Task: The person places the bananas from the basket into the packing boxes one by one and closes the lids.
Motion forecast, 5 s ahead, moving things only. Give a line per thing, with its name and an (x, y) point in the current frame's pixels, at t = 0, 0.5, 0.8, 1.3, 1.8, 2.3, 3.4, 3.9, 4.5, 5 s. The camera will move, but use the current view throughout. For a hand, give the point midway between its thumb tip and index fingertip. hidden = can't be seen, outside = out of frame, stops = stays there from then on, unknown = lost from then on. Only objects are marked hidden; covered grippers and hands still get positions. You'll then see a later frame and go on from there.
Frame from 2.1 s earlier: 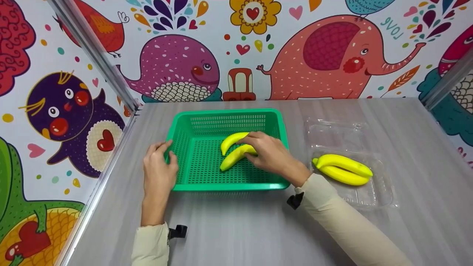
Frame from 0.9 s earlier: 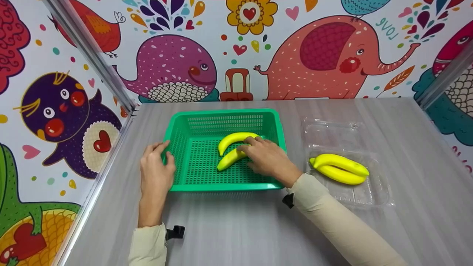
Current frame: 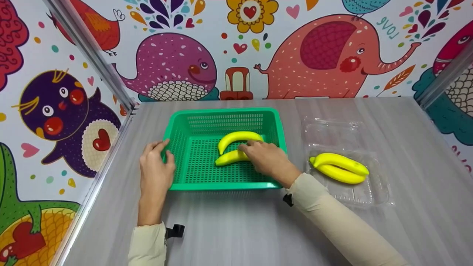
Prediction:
yellow banana: (234, 156) (234, 156) (232, 155) (230, 150) (232, 148) (234, 146) (246, 144) (256, 145) (274, 148) (290, 152)
right hand: (245, 159) (243, 158) (242, 155) (240, 150) (241, 149) (244, 148) (257, 148) (265, 150) (282, 155) (299, 159)

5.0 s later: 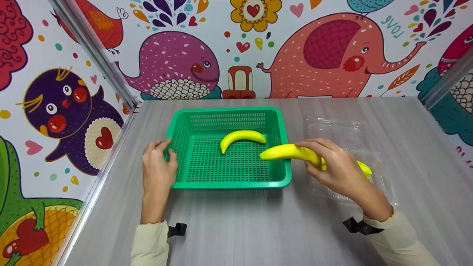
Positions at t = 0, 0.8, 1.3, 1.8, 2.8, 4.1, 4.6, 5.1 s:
yellow banana: (293, 151) (317, 154) (325, 158) (334, 165) (342, 172) (343, 177) (343, 181) (343, 181)
right hand: (301, 159) (326, 163) (332, 166) (342, 173) (351, 180) (351, 184) stops

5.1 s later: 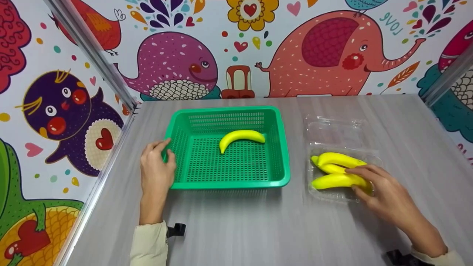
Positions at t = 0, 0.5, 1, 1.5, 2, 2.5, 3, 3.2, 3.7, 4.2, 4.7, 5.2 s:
right hand: (349, 185) (335, 175) (311, 166) (293, 158) (272, 155) (257, 151) (249, 145) (247, 144) (246, 141) (246, 139) (246, 143) (246, 144)

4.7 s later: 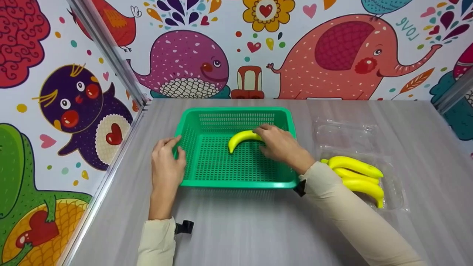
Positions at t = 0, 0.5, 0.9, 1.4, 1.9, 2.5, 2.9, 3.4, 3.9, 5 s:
yellow banana: (248, 135) (248, 135) (248, 135) (248, 135) (244, 139) (247, 148) (247, 150) (246, 152) (243, 148) (249, 140)
right hand: (256, 143) (255, 145) (256, 148) (256, 149) (258, 150) (258, 153) (259, 153) (257, 155) (254, 151) (262, 145)

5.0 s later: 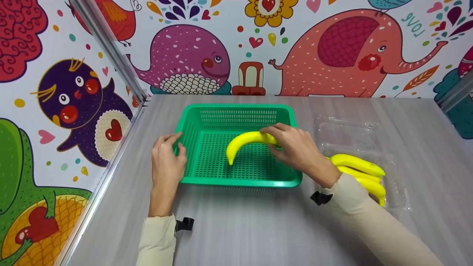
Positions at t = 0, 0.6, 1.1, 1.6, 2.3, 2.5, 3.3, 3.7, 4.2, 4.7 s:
yellow banana: (250, 137) (269, 130) (287, 133) (311, 140) (338, 149) (343, 151) (353, 160) (353, 161) (355, 166) (355, 171)
right hand: (263, 143) (286, 140) (305, 146) (329, 155) (357, 165) (361, 166) (373, 174) (373, 176) (373, 179) (374, 180)

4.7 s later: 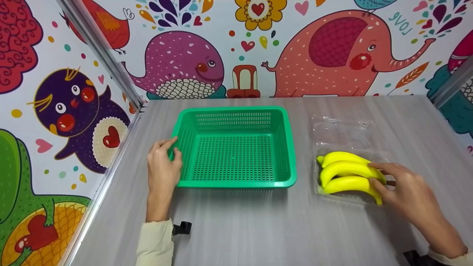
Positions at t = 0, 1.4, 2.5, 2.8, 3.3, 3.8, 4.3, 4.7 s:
left hand: (175, 145) (176, 145) (256, 130) (270, 129) (296, 130) (317, 131) (321, 136) (321, 148)
right hand: (369, 177) (389, 159) (398, 149) (397, 149) (392, 151) (388, 153) (384, 154) (384, 154)

